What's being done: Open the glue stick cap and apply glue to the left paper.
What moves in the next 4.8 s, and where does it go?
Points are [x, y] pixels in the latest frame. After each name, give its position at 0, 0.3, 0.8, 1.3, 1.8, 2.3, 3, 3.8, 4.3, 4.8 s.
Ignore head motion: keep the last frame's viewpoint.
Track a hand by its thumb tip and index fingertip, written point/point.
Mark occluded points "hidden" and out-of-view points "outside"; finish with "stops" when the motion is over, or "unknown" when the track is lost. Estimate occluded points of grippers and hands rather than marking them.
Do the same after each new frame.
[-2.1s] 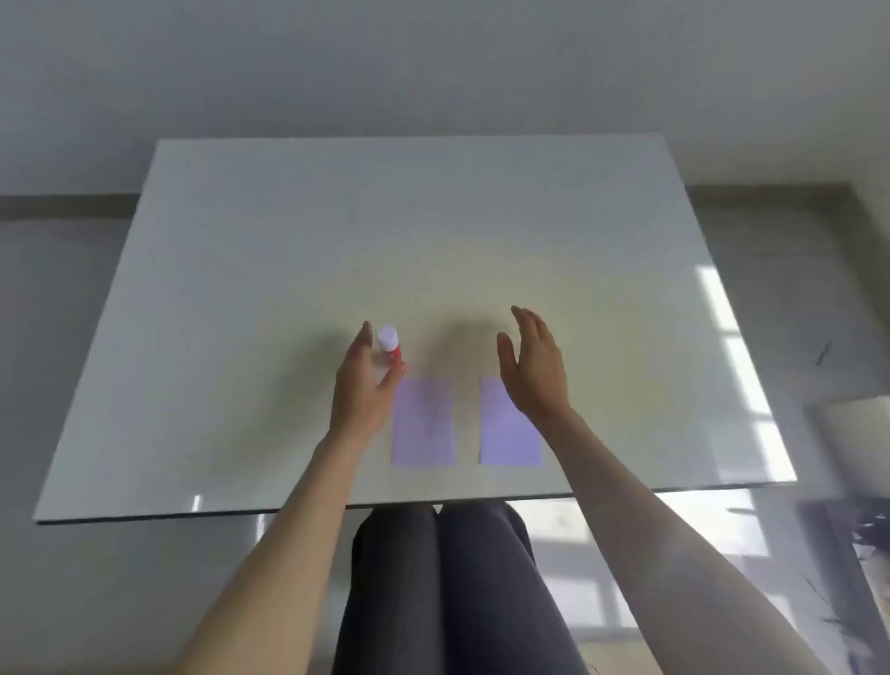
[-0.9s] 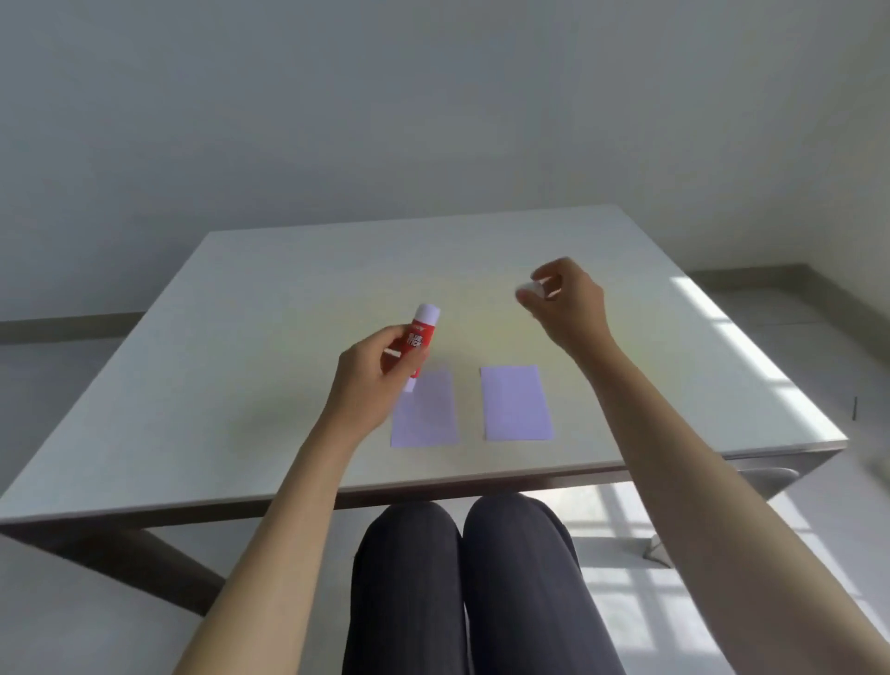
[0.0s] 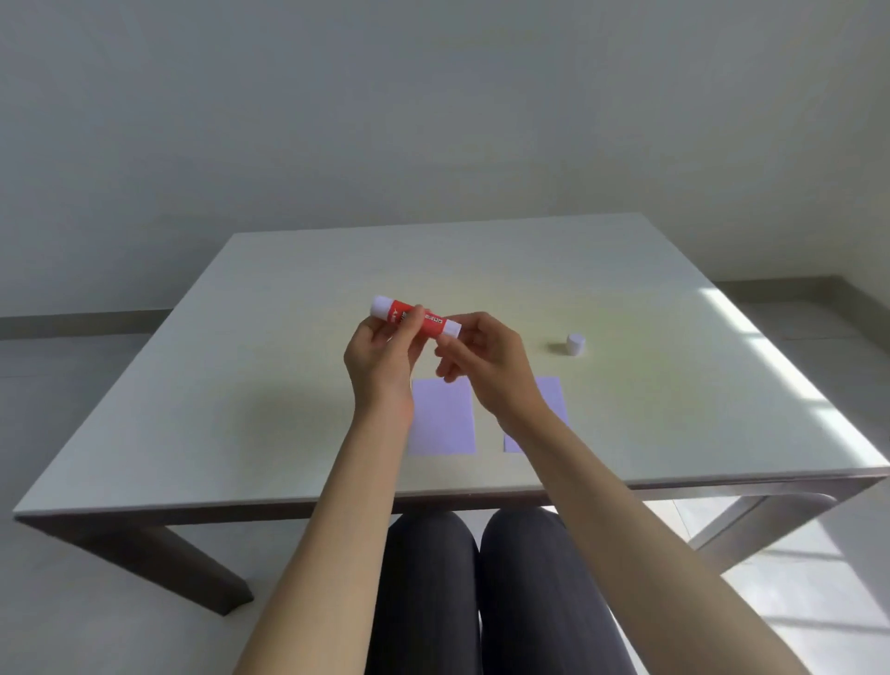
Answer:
red glue stick: [416, 317] [425, 319] [423, 332] [427, 339] [441, 342] [449, 360] [453, 368] [480, 379] [463, 363] [465, 362]
left hand: [420, 311]/[413, 314] [428, 315]/[416, 301] [437, 327]/[419, 311] [440, 336]/[425, 322] [445, 346]/[438, 328] [425, 435]/[421, 365] [425, 437]/[415, 362] [423, 438]/[422, 372] [423, 442]/[417, 366] [423, 442]/[416, 366]
right hand: [439, 337]/[439, 330] [460, 318]/[453, 365] [454, 337]/[440, 350] [457, 346]/[444, 369] [459, 347]/[443, 336] [449, 363]/[452, 365] [452, 371]/[459, 369] [477, 383]/[484, 382] [460, 368]/[471, 370] [465, 367]/[472, 368]

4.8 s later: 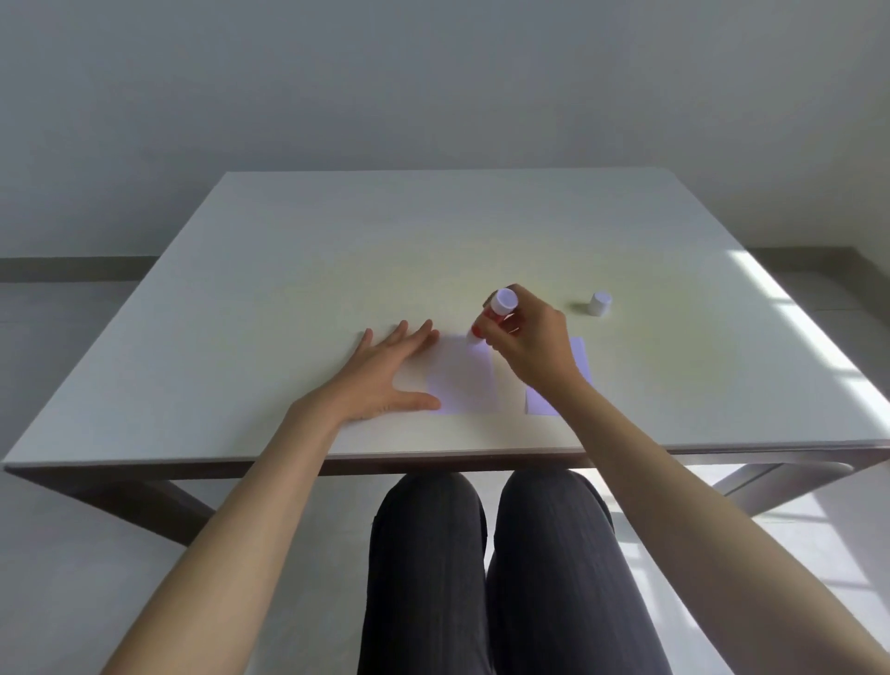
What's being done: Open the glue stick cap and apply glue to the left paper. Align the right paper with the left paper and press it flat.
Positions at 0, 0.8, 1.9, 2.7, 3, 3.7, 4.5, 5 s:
red glue stick: [489, 317] [473, 333] [406, 279] stops
purple paper with markings: [463, 374] [463, 374] [448, 399] [553, 326] [571, 338] [566, 367] [543, 372] [505, 367]
left hand: [439, 401]/[432, 320] [463, 348]/[460, 308] [413, 267]/[399, 268] [505, 325]/[512, 330] [530, 339]/[529, 339] [532, 356]/[523, 357] [513, 359]/[518, 330] [486, 387]/[479, 331]
right hand: [488, 322]/[495, 325] [482, 332]/[465, 331] [449, 446]/[459, 458] [581, 367]/[588, 372] [610, 364]/[614, 378] [596, 394]/[603, 404] [577, 388]/[553, 358] [527, 382]/[513, 345]

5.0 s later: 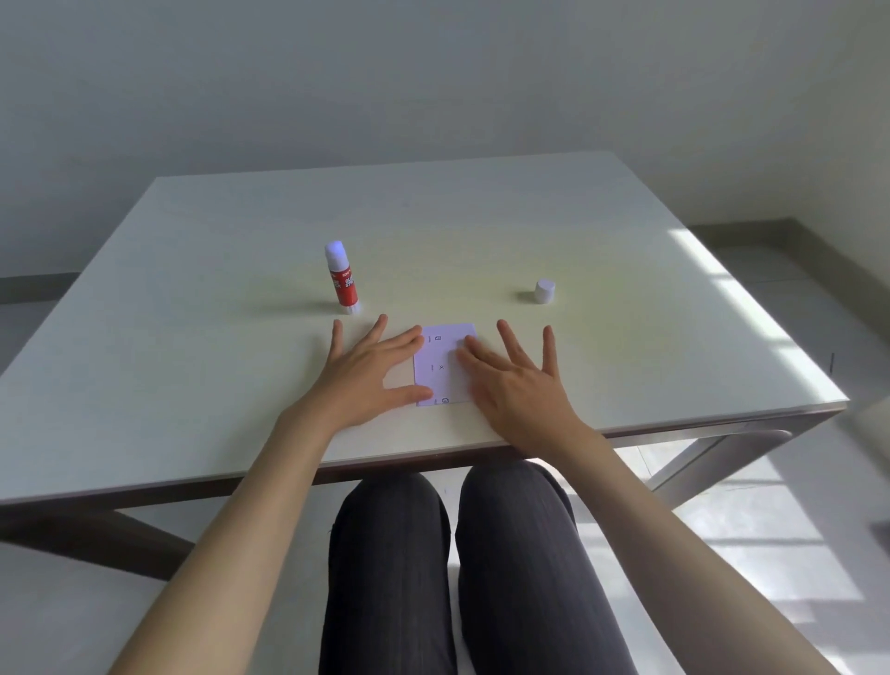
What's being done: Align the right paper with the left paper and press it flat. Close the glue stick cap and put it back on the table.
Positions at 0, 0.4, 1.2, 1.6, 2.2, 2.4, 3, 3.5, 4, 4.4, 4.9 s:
red glue stick: [342, 277] [342, 277] [342, 277] [342, 277] [342, 277] [342, 277] [393, 265] [418, 265] [424, 264] [429, 267] [418, 281]
left hand: [431, 385]/[423, 328] [433, 391]/[426, 329] [433, 394]/[424, 329] [431, 394]/[424, 328] [428, 394]/[420, 326] [376, 321]/[361, 289] [410, 255]/[407, 262] [431, 261]/[430, 252] [438, 255]/[434, 252] [438, 256]/[437, 256] [447, 261]/[415, 266]
right hand: [468, 377]/[457, 341] [427, 377]/[434, 322] [427, 437]/[418, 365] [430, 423]/[418, 357] [431, 408]/[420, 347] [434, 404]/[424, 341] [474, 303]/[465, 293] [442, 309]/[455, 309] [448, 302]/[457, 305] [463, 291]/[436, 313] [426, 336]/[451, 296]

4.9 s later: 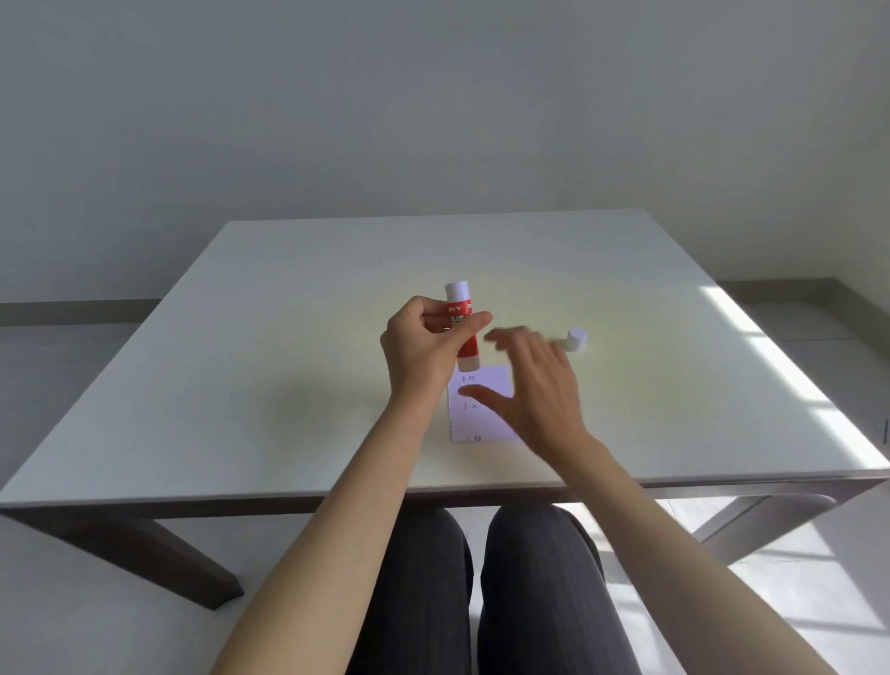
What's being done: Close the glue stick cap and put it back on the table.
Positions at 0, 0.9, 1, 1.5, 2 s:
red glue stick: [463, 326] [449, 339] [453, 343] [410, 319] [410, 331]
white glue stick cap: [576, 340] [478, 329] [486, 333] [405, 292] [405, 306]
left hand: [490, 309]/[460, 312] [471, 351]/[452, 333] [473, 352]/[454, 334] [428, 311]/[395, 311] [427, 326]/[398, 327]
right hand: [466, 376]/[491, 341] [479, 320]/[485, 338] [483, 303]/[511, 350] [495, 303]/[494, 355] [513, 347]/[516, 376]

